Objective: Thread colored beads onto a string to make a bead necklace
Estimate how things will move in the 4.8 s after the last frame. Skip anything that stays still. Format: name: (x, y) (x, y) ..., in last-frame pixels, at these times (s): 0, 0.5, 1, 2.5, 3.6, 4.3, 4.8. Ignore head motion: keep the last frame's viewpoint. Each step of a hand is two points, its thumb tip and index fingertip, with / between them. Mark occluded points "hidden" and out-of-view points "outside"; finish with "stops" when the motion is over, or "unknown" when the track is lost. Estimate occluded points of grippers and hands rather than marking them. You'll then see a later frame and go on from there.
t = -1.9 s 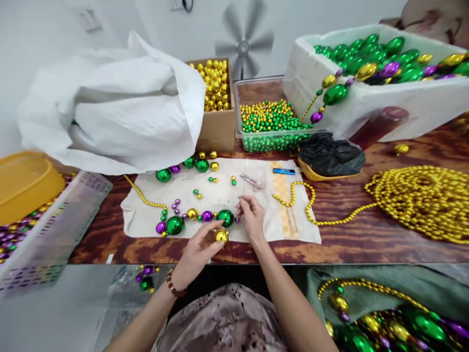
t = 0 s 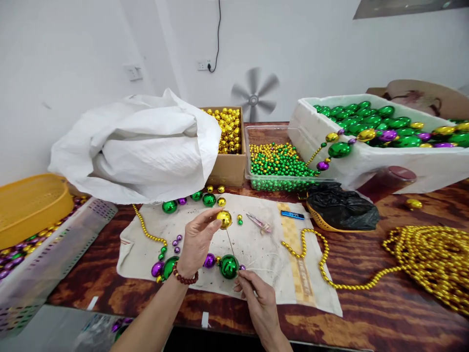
large gold bead: (224, 219) (230, 227) (227, 226) (219, 224) (236, 215) (259, 232) (255, 232)
long beading needle: (232, 249) (234, 249) (232, 248) (225, 254) (239, 247) (254, 224) (255, 227)
left hand: (222, 220)/(221, 210) (227, 228)/(227, 217) (225, 227)/(224, 216) (220, 224)/(217, 217) (234, 213)/(234, 204) (260, 237)/(260, 224) (216, 215)/(221, 214)
right hand: (240, 278)/(235, 275) (239, 269)/(233, 268) (236, 270)/(230, 269) (232, 281)/(226, 280) (245, 273)/(239, 271) (255, 254)/(249, 254) (256, 247)/(253, 246)

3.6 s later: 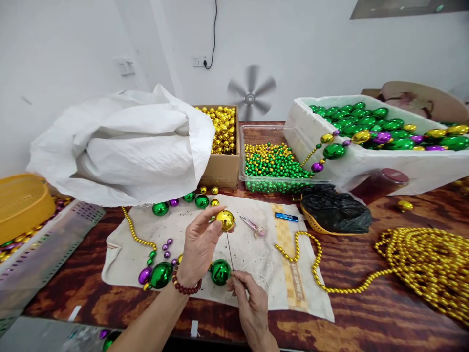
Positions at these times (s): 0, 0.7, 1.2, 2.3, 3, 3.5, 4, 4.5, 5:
large gold bead: (225, 221) (249, 239) (247, 237) (238, 250) (243, 249) (242, 249) (242, 256) stops
small green bead: (210, 218) (210, 218) (210, 218) (222, 212) (240, 237) (239, 238) (239, 245) stops
large purple bead: (174, 202) (174, 202) (174, 202) (174, 202) (179, 200) (184, 199) (224, 212) (228, 209) (234, 215)
long beading needle: (230, 252) (246, 228) (247, 231) (236, 244) (239, 235) (238, 234) (238, 240) stops
left hand: (222, 220)/(223, 209) (250, 245)/(251, 230) (209, 218)/(214, 216) (222, 210)/(227, 208) (183, 207)/(184, 203) (189, 201)/(186, 194) (227, 217)/(221, 203) (228, 209)/(226, 197) (232, 217)/(230, 204)
right hand: (235, 279)/(229, 277) (246, 260)/(240, 260) (248, 252)/(245, 250) (247, 264)/(241, 266) (248, 261)/(244, 262) (247, 260)/(243, 263) (248, 268)/(242, 270) (246, 268)/(237, 273) (244, 268)/(236, 272)

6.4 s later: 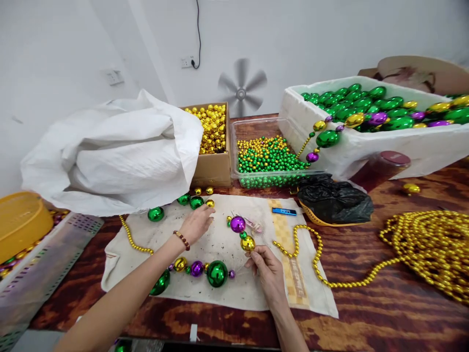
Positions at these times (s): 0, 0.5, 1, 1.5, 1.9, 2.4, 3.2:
large gold bead: (248, 243) (243, 246) (245, 250) (245, 249) (244, 243) (245, 252) (247, 267)
large purple bead: (237, 224) (231, 226) (230, 229) (231, 228) (242, 221) (268, 251) (263, 258)
small gold bead: hidden (221, 210) (220, 211) (224, 214) (241, 210) hidden hidden
long beading needle: (241, 232) (236, 233) (236, 237) (236, 235) (243, 232) (286, 233) (301, 232)
left hand: (210, 217)/(216, 214) (220, 206)/(223, 207) (220, 207)/(225, 206) (224, 213)/(226, 205) (244, 207)/(245, 209) (277, 240)/(279, 228) (279, 250)/(275, 256)
right hand: (252, 250)/(249, 255) (250, 253)/(247, 260) (252, 258)/(249, 266) (252, 258)/(250, 267) (244, 253)/(247, 264) (276, 234)/(275, 237) (284, 240)/(284, 238)

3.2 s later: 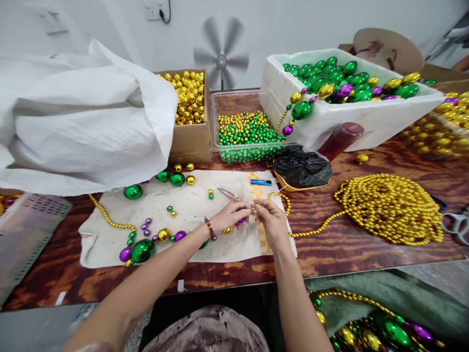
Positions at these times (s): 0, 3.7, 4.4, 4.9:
large gold bead: (227, 230) (191, 242) stops
large purple bead: (240, 220) (209, 252) stops
long beading needle: (273, 195) hidden hidden (238, 180)
partly strung multicolored bead necklace: (164, 235) (144, 229) (137, 230) (137, 232)
left hand: (254, 212)/(251, 218) (98, 240)/(100, 238) (67, 257)/(71, 253) (71, 265)/(75, 261)

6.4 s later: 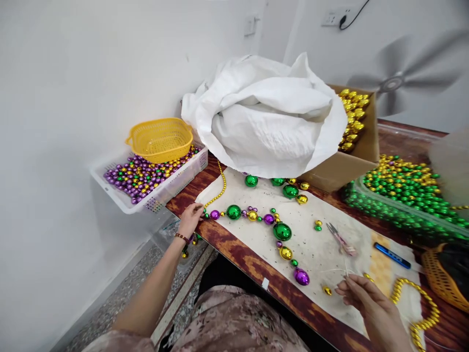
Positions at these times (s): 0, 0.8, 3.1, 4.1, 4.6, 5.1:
long beading needle: (344, 259) (335, 263) hidden (319, 253) stops

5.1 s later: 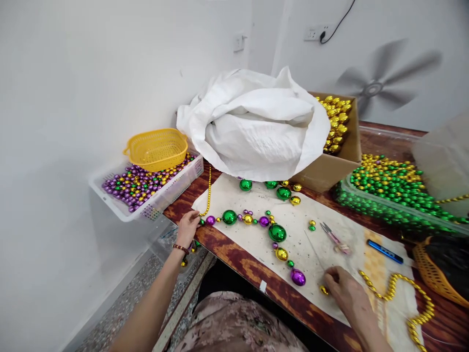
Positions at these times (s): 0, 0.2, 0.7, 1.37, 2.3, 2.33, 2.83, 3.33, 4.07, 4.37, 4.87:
long beading needle: (316, 253) (316, 253) (317, 253) (318, 255) (317, 255) (317, 255) (317, 255) (317, 255) (327, 262) (325, 252) (366, 251)
left hand: (201, 217)/(200, 213) (201, 217)/(200, 214) (198, 219)/(199, 216) (196, 219)/(199, 217) (201, 221)/(200, 219) (201, 222)/(200, 219) (198, 222)/(200, 220) (198, 220)/(200, 220) (199, 218)/(197, 214) (255, 203)/(257, 201) (294, 193)/(287, 186)
right hand: (328, 275)/(326, 280) (329, 275)/(327, 279) (330, 277)/(327, 277) (330, 278)/(327, 279) (330, 279)/(328, 282) (330, 279)/(328, 282) (331, 279)/(329, 282) (330, 279)/(328, 282) (342, 287)/(338, 289) (331, 268)/(329, 274) (361, 268)/(353, 272)

